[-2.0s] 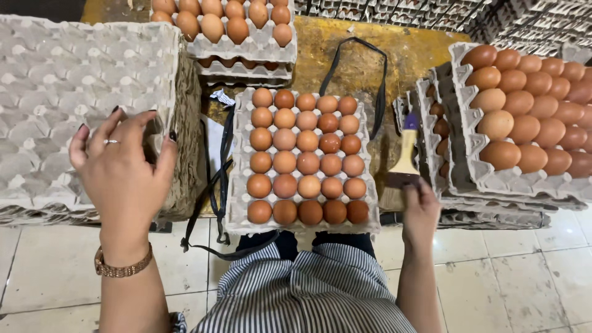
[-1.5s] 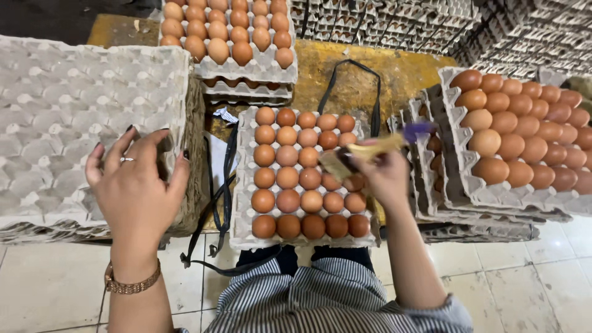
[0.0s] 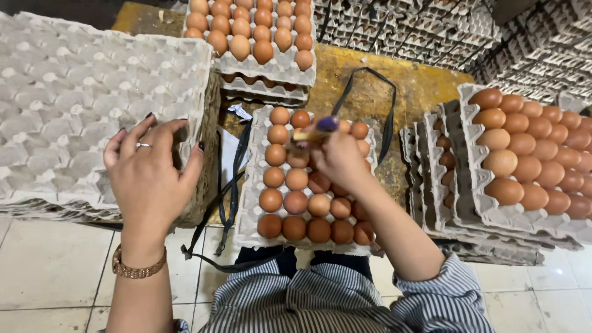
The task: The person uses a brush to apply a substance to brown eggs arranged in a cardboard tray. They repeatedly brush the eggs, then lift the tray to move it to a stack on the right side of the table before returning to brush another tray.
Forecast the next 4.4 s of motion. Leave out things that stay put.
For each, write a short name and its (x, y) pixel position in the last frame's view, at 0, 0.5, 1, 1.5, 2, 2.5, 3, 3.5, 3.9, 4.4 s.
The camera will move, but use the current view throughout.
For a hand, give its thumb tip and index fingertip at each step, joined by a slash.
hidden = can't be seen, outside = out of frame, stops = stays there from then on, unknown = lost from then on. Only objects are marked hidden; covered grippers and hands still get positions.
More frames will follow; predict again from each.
wooden paintbrush with purple tip: (312, 135) (292, 153) (361, 161) (406, 160) (357, 156) (334, 108) (295, 129) (283, 119) (292, 101) (304, 84)
right hand: (319, 148)/(310, 136) (287, 163)/(287, 162) (355, 171)/(367, 169) (392, 165)/(401, 157) (346, 159)/(351, 148) (327, 119)/(333, 120) (303, 135)/(301, 128) (281, 131)/(284, 131) (289, 108)/(290, 107) (312, 92)/(312, 81)

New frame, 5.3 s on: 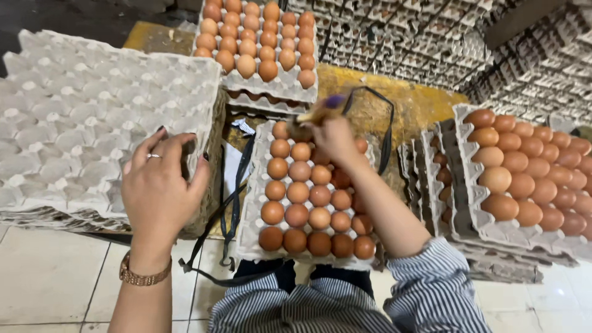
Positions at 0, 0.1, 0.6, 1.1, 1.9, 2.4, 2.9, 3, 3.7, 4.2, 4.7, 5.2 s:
wooden paintbrush with purple tip: (314, 116) (322, 116) (323, 130) (354, 104) (385, 128) (408, 158) (400, 163) (404, 171) (372, 141) (390, 173) (343, 202) (364, 215)
right hand: (308, 123)/(313, 121) (311, 126)/(327, 132) (324, 143)/(333, 145) (343, 115)/(347, 112) (373, 134)/(379, 135) (389, 163)/(394, 160) (386, 167)/(391, 164) (386, 173)/(394, 173) (357, 142)/(357, 142) (369, 168)/(380, 167) (324, 199)/(331, 194) (353, 211)/(367, 213)

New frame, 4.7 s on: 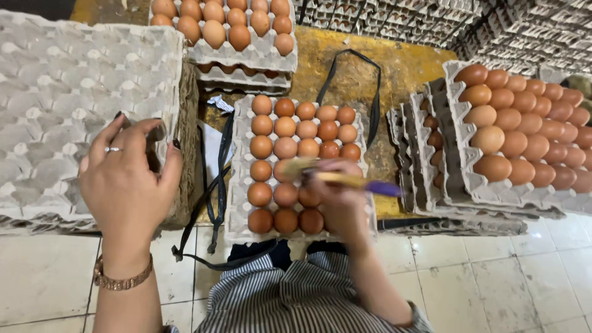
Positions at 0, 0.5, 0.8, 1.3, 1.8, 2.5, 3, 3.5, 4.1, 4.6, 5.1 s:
wooden paintbrush with purple tip: (335, 178) (358, 188) (302, 201) (286, 205) (278, 194) (312, 226) (336, 202) (384, 269) (415, 202) (408, 195) (412, 200)
left hand: (166, 148)/(157, 127) (166, 147)/(161, 131) (172, 149)/(158, 133) (163, 149)/(157, 140) (160, 148)/(156, 136) (163, 147)/(161, 138) (163, 144)/(164, 135) (154, 145)/(162, 136) stops
right hand: (315, 176)/(322, 171) (346, 186)/(361, 186) (272, 208)/(287, 201) (267, 235)/(265, 206) (254, 220)/(252, 192) (285, 238)/(287, 214) (307, 208)/(325, 199) (376, 246)/(378, 258) (402, 193)/(403, 205) (398, 191)/(400, 198) (395, 184)/(400, 197)

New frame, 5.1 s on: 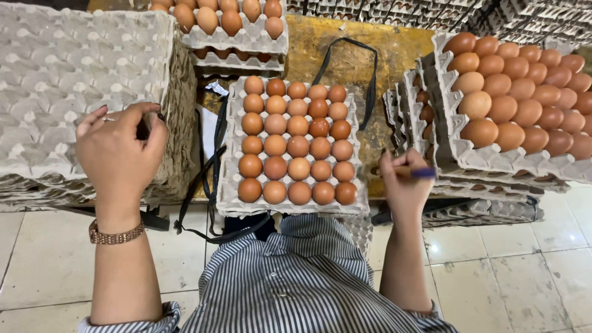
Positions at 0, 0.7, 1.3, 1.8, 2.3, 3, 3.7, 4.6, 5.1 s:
wooden paintbrush with purple tip: (400, 171) (342, 184) (312, 187) (302, 113) (293, 83) (273, 81) (398, 144) (400, 166) (348, 149)
left hand: (147, 114)/(156, 108) (147, 115)/(155, 107) (149, 111)/(156, 104) (153, 114)/(156, 107) (159, 119)/(156, 109) (160, 117)/(156, 108) (155, 119)/(155, 109) (150, 115)/(155, 106) (150, 115)/(154, 104)
right hand: (383, 157)/(388, 168) (309, 180)/(323, 188) (290, 165)/(303, 180) (280, 112)/(295, 119) (267, 85)/(282, 90) (253, 86)/(265, 85) (385, 130)/(390, 138) (379, 152)/(386, 164) (324, 130)/(339, 152)

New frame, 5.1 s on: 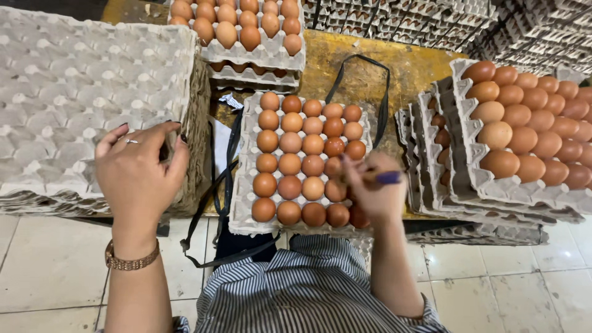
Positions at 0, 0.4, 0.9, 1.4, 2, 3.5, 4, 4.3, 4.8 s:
wooden paintbrush with purple tip: (366, 177) (387, 188) (356, 186) (322, 172) (294, 195) (453, 206) (419, 187) (410, 164) (415, 130)
right hand: (343, 156)/(357, 179) (353, 176)/(363, 192) (329, 189)/(336, 188) (302, 184)/(323, 189) (299, 201)/(301, 192) (451, 188)/(463, 186) (396, 188)/(411, 183) (392, 164)/(405, 160) (394, 129)/(406, 124)

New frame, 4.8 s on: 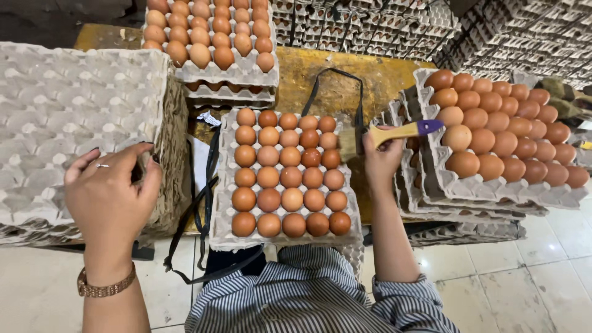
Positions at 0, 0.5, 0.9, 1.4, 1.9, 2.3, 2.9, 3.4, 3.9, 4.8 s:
wooden paintbrush with purple tip: (387, 134) (368, 122) (371, 107) (357, 92) (352, 92) (356, 86) (353, 98) (344, 93) (320, 95) (300, 96)
left hand: (142, 158)/(150, 149) (142, 160)/(149, 149) (141, 159)/(147, 149) (142, 160)/(148, 149) (143, 160)/(148, 150) (143, 161)/(148, 150) (142, 160)/(147, 148) (140, 161)/(147, 152) (142, 160)/(149, 151) (150, 167)/(148, 156)
right hand: (367, 135)/(378, 129) (351, 124)/(361, 117) (356, 110)/(367, 104) (342, 99)/(354, 98) (338, 98)/(349, 92) (337, 94)/(347, 88) (340, 110)/(346, 109) (333, 106)/(339, 103) (318, 106)/(319, 104) (299, 104)/(304, 98)

